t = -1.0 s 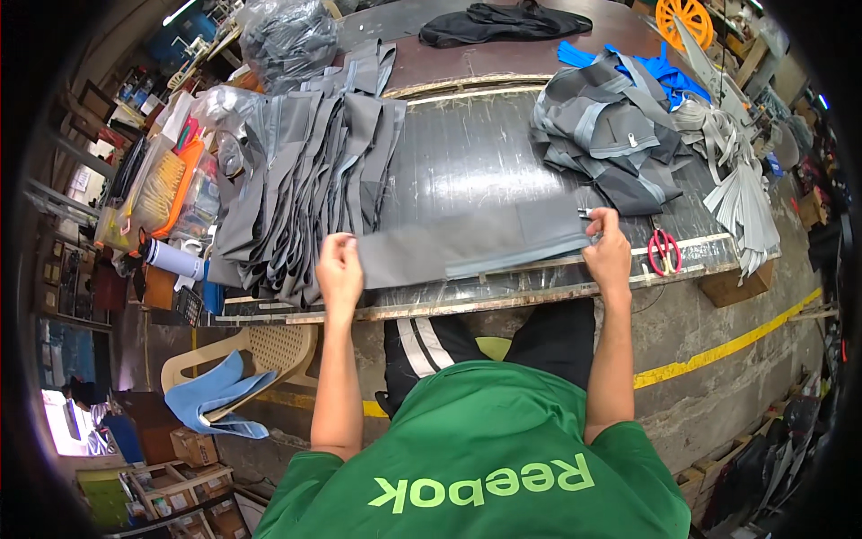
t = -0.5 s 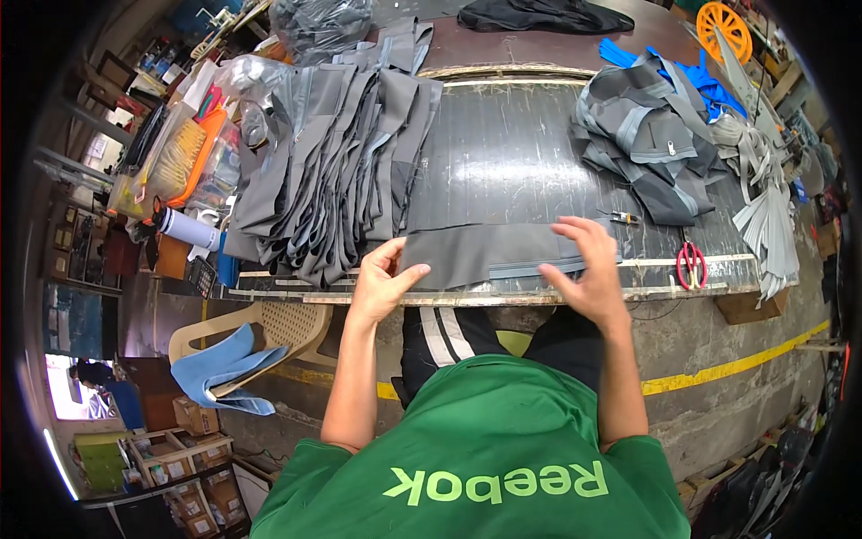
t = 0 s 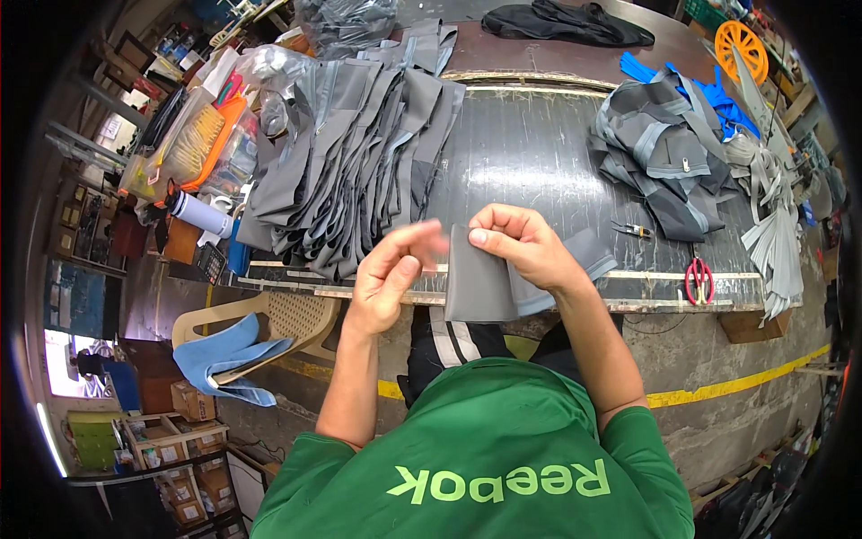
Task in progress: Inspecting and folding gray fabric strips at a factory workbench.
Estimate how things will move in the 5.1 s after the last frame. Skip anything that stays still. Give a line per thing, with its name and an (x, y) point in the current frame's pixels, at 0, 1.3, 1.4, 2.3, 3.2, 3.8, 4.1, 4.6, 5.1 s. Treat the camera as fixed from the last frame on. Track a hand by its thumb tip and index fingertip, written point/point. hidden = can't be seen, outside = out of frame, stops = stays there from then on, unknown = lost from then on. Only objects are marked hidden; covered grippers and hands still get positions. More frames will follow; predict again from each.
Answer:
gray fabric strip with zipper: (505, 280) (445, 258) (446, 258) (465, 267) (432, 255) (496, 242) (519, 255) (589, 248) (594, 260)
left hand: (416, 262)/(431, 225) (370, 184)/(375, 179) (367, 174)/(370, 167) (414, 200)/(416, 186) (409, 257)/(422, 234) (467, 176)/(473, 165) (521, 179)/(525, 172) (546, 246)/(545, 232) (555, 241)/(557, 228)
right hand: (471, 235)/(472, 242) (502, 291)/(510, 284) (502, 292)/(511, 285) (501, 271)/(509, 265) (451, 225)/(449, 123) (497, 183)/(503, 156) (528, 162)/(539, 149) (695, 178)/(691, 171) (708, 207)/(704, 199)

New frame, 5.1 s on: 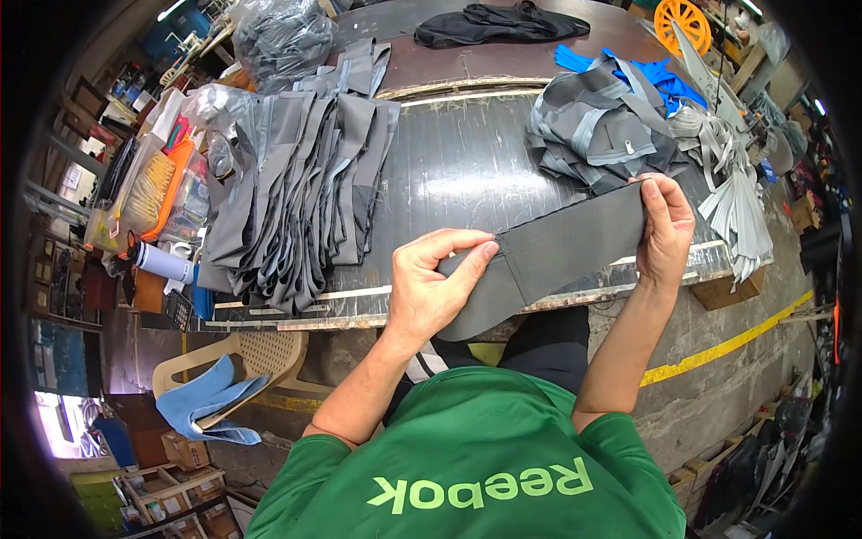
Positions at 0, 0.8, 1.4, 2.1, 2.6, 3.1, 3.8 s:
gray fabric strip with zipper: (536, 259) (495, 291) (488, 283) (477, 297) (485, 317) (201, 27) (246, 173)
left hand: (487, 249)/(488, 235) (484, 292)/(474, 273) (393, 254)/(399, 245) (387, 249)/(392, 243) (387, 255)/(393, 251) outside (226, 248)/(221, 230)
right hand: (649, 185)/(643, 178) (520, 264)/(532, 260) (592, 264)/(600, 264) (571, 295)/(576, 296) (577, 319)/(581, 322) (525, 226)/(525, 215) (510, 276)/(511, 274)

